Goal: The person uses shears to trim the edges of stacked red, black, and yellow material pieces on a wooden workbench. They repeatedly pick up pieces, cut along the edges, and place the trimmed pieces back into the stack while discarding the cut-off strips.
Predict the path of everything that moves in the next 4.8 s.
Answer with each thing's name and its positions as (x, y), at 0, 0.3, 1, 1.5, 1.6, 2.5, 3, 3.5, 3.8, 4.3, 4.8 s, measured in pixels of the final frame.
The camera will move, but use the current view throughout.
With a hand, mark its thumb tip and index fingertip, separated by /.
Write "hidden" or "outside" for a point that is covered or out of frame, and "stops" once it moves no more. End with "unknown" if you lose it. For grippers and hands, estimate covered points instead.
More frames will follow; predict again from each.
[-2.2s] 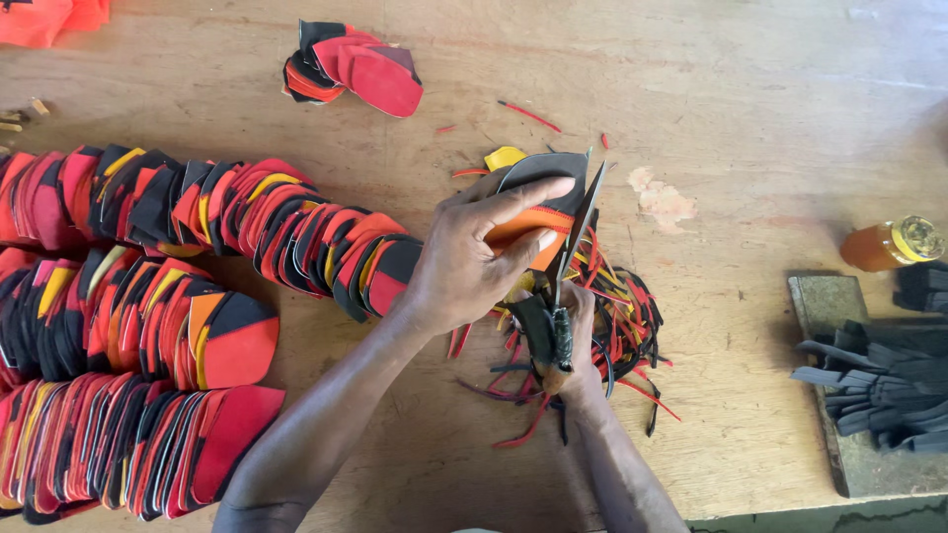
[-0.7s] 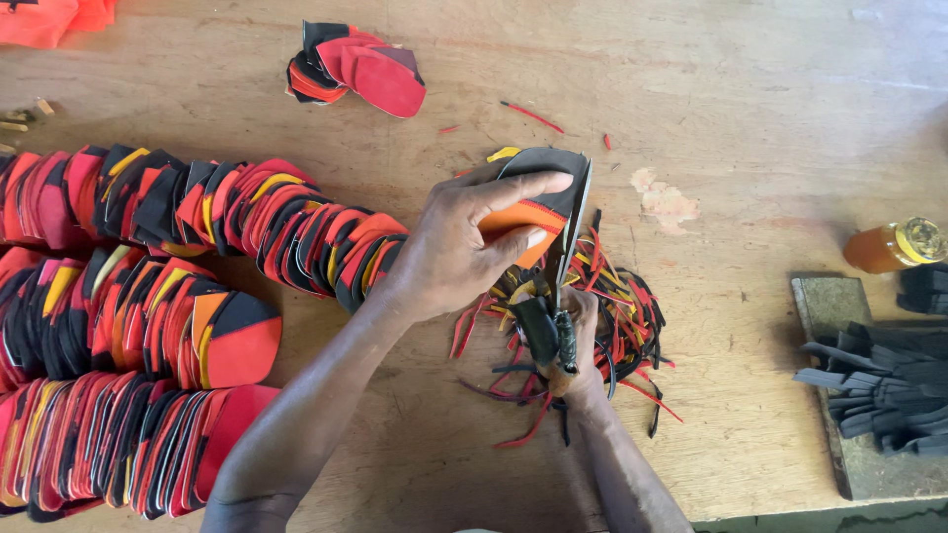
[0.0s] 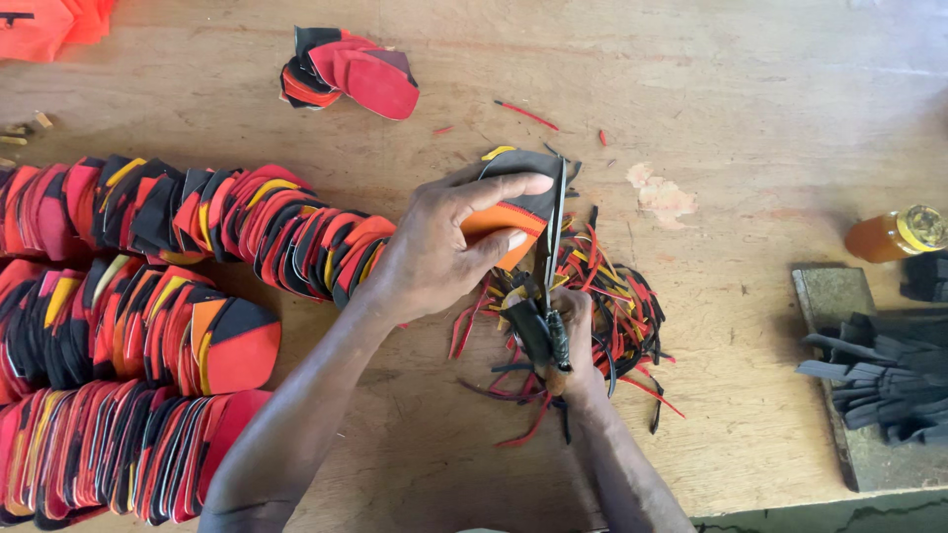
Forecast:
large metal shears: (545, 284) (548, 283) (544, 272) (532, 281) (536, 280) (552, 277) (573, 272) (608, 264) (604, 258) (602, 284) (600, 295)
orange and black material piece: (512, 207) (512, 220) (458, 219) (380, 252) (386, 252) (377, 279) stops
yellow and black material piece: (499, 154) (499, 154) (499, 154) (499, 154) (499, 154) (499, 154) (499, 154) (505, 239) (536, 284) (550, 277) (548, 287)
pile of cut-off strips: (590, 323) (590, 323) (590, 323) (590, 323) (590, 323) (590, 323) (590, 323) (547, 327) (549, 325) (565, 333) (567, 336)
left hand: (518, 232)/(544, 181) (517, 247)/(544, 199) (467, 239)/(475, 200) (396, 285)/(396, 256) (405, 294)/(395, 261) (502, 139)/(460, 101) (579, 140)/(568, 142) (611, 253)/(627, 233) (562, 245)/(546, 192) (547, 330)/(541, 282) (538, 320)/(528, 278)
right hand: (513, 300)/(515, 308) (514, 303)/(529, 317) (524, 320)/(529, 314) (503, 309)/(518, 321) (507, 302)/(518, 321) (529, 298)/(527, 307) (538, 292)/(543, 302) (566, 285)/(566, 287) (565, 280)/(562, 282) (576, 305)/(577, 306) (574, 324)/(581, 325)

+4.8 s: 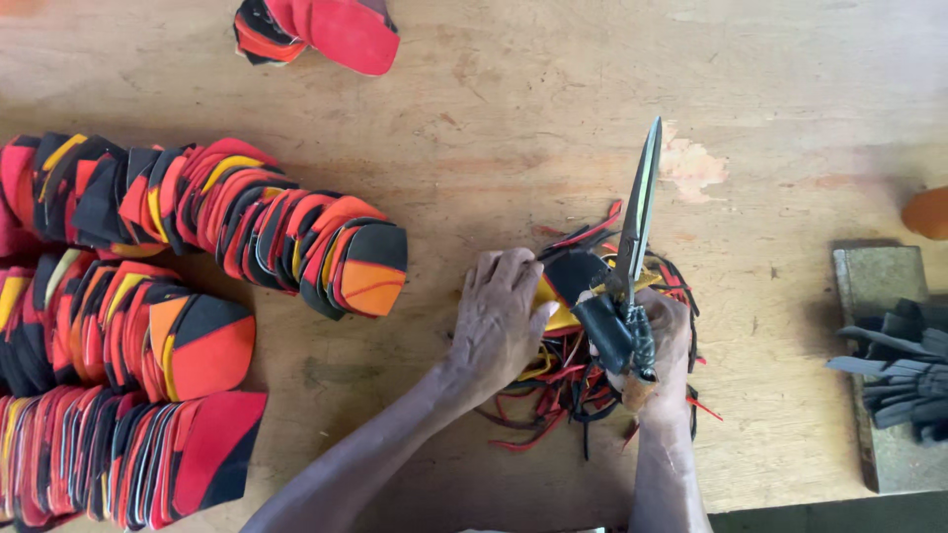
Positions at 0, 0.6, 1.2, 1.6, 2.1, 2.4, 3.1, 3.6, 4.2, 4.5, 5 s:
large metal shears: (624, 281) (645, 290) (632, 288) (619, 309) (578, 311) (571, 313) (539, 305) stops
yellow and black material piece: (564, 289) (601, 230) (531, 314) (517, 257) (490, 223) (488, 221) (436, 204) (445, 215) (450, 214) (453, 216) (443, 215)
pile of cut-off strips: (585, 348) (586, 369) stops
left hand: (552, 310)/(541, 264) (604, 199)/(611, 161) (518, 285)/(526, 248) (501, 240)/(491, 230) (487, 206)/(481, 187) (487, 205)/(480, 174) (495, 198)/(493, 180) (502, 208)/(500, 194) (514, 213)/(508, 205) (516, 214)/(513, 201) (511, 210)/(503, 190)
right hand: (593, 314)/(601, 314) (599, 311)/(604, 320) (590, 316)/(597, 312) (582, 361)/(583, 335) (563, 353)/(571, 334) (558, 364)/(562, 341) (534, 363)/(544, 307) (525, 344)/(524, 307) (506, 333)/(507, 315) (511, 320)/(512, 323) (506, 341)/(507, 327)

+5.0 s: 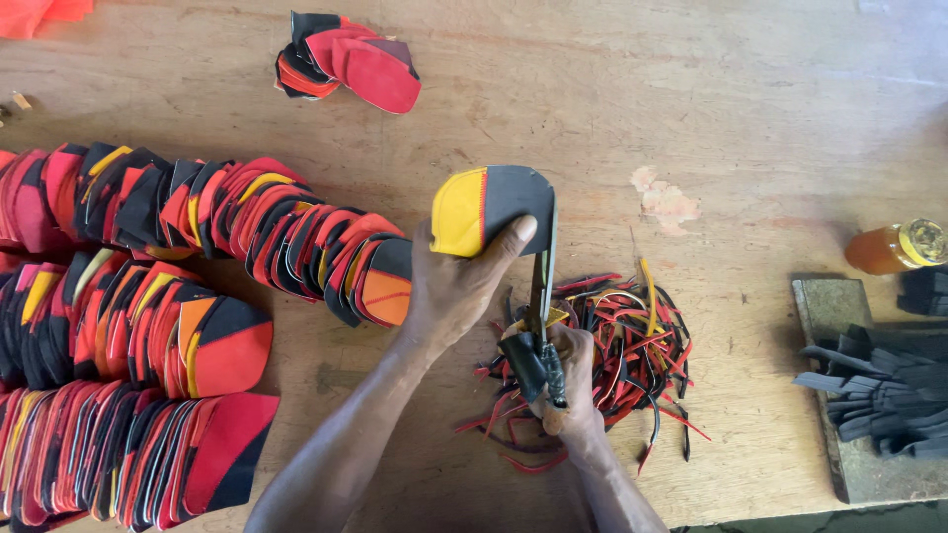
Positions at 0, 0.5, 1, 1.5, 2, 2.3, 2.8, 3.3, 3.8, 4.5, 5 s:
large metal shears: (541, 314) (551, 296) (551, 297) (550, 284) stops
yellow and black material piece: (492, 210) (505, 223) (502, 219) (504, 226) (504, 215) (502, 215) (509, 207) (508, 200) (512, 195) (516, 202) (511, 204)
left hand: (528, 224)/(520, 208) (537, 235)/(532, 229) (534, 234)/(530, 221) (535, 231)/(531, 219) (530, 220)/(527, 211) (529, 222)/(527, 211) (529, 219)/(524, 182) (526, 212)/(515, 169) (526, 217)/(514, 172) (528, 203)/(519, 173) (524, 209)/(521, 174)
right hand: (510, 353)/(510, 340) (517, 326)/(524, 314) (525, 336)/(532, 339) (519, 318)/(524, 305) (524, 322)/(544, 305) (526, 331)/(527, 322) (517, 318)/(520, 302) (521, 331)/(527, 308) (526, 340)/(523, 330) (518, 312)/(519, 312) (527, 336)/(556, 311)

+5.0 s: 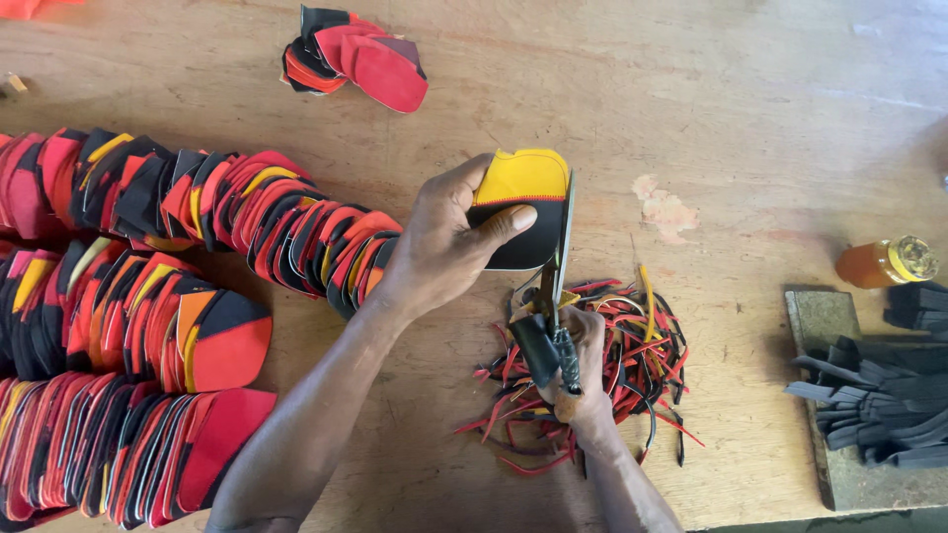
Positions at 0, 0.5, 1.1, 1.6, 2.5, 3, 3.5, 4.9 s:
large metal shears: (551, 293) (552, 284) (553, 291) (556, 278) (560, 300) (564, 290) (561, 298) (557, 334)
yellow and black material piece: (521, 207) (524, 226) (518, 232) (526, 236) (514, 235) (519, 239) (511, 239) (502, 278)
left hand: (535, 212)/(532, 178) (533, 205)/(534, 197) (533, 214)/(538, 211) (540, 208)/(540, 211) (548, 208)/(545, 206) (553, 211)/(535, 222) (546, 198)/(518, 214) (551, 253)/(497, 233)
right hand: (527, 339)/(557, 315) (523, 326)/(531, 312) (530, 341)/(567, 312) (524, 327)/(548, 302) (543, 338)/(575, 315) (526, 312)/(531, 317) (535, 339)/(570, 316) (524, 361)/(531, 369)

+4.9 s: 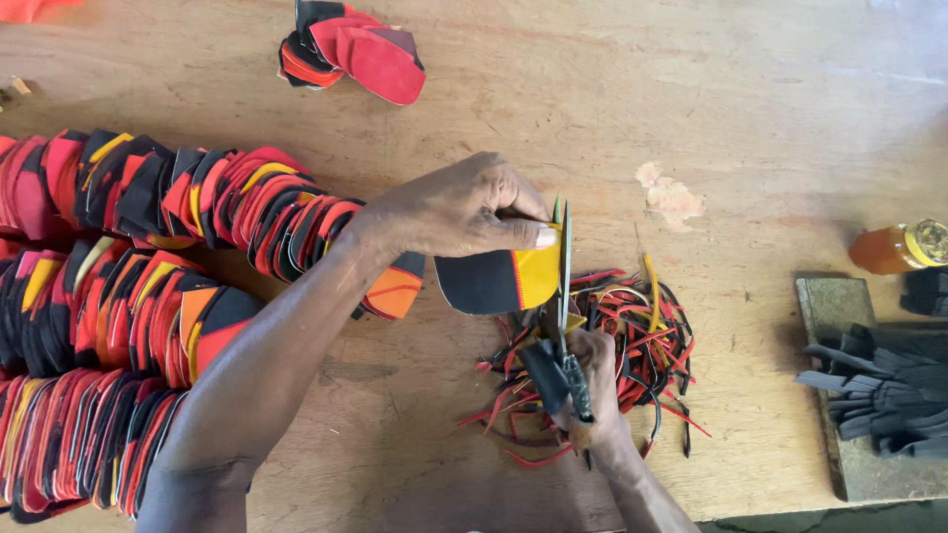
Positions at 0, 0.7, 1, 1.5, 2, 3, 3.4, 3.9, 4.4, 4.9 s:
large metal shears: (560, 326) (553, 297) (542, 288) (538, 290) (541, 278) (548, 266) (547, 269) (537, 274) (544, 266) (547, 263)
yellow and black material piece: (501, 269) (526, 146) (506, 144) (494, 147) (506, 148) (507, 125) (512, 123) (500, 132) (510, 138) (507, 135)
left hand: (549, 244)/(495, 224) (529, 176)/(536, 143) (532, 196)/(528, 160) (520, 192)/(518, 164) (532, 186)/(513, 151) (535, 172)/(483, 110) (533, 174)/(461, 100) (529, 168)/(512, 123) (541, 185)/(528, 118) (538, 163)/(524, 111)
right hand: (527, 353)/(535, 361) (524, 326)/(519, 327) (522, 321)/(535, 287) (509, 316)/(514, 316) (521, 321)/(529, 303) (523, 316)/(532, 285) (517, 309)/(531, 293) (506, 297)/(521, 316) (512, 300)/(520, 291) (513, 295)/(517, 296)

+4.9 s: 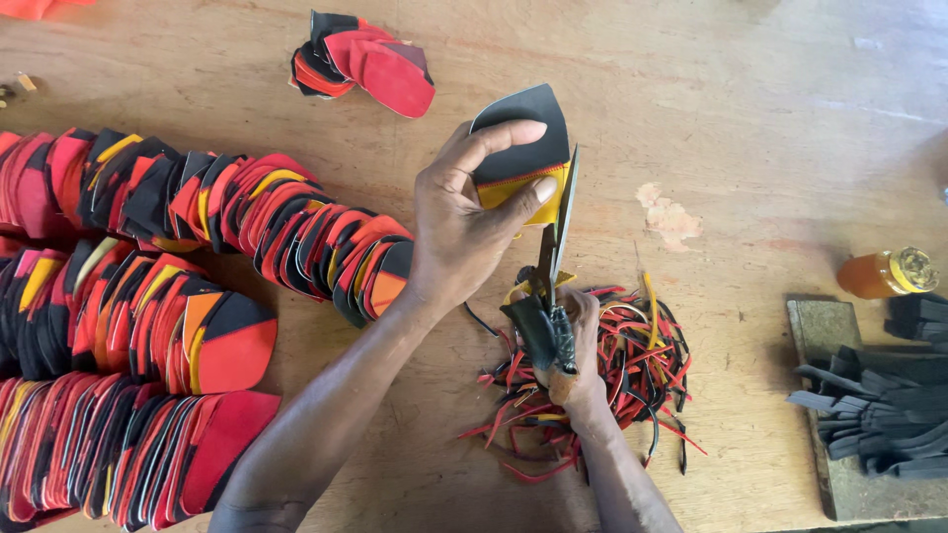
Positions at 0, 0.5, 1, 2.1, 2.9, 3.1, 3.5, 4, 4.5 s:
large metal shears: (550, 278) (549, 280) (547, 290) (558, 284) (558, 289) (562, 288) (560, 304) (562, 366) (587, 352)
yellow and black material piece: (521, 154) (524, 155) (519, 171) (535, 199) (536, 214) (540, 220) (544, 241) (541, 313) (414, 274)
left hand: (550, 181)/(539, 131) (553, 183)/(543, 132) (548, 189)/(538, 142) (558, 220)/(557, 166) (552, 235)/(555, 178) (554, 241)/(561, 185) (557, 262)/(569, 202) (550, 333)/(565, 280) (421, 302)/(436, 264)
right hand: (515, 309)/(519, 310) (519, 321)/(526, 310) (522, 342)/(550, 311) (526, 334)/(533, 321) (524, 328)/(530, 322) (526, 335)/(537, 323) (532, 347)/(542, 351) (536, 401)/(540, 408) (552, 375)/(552, 381)

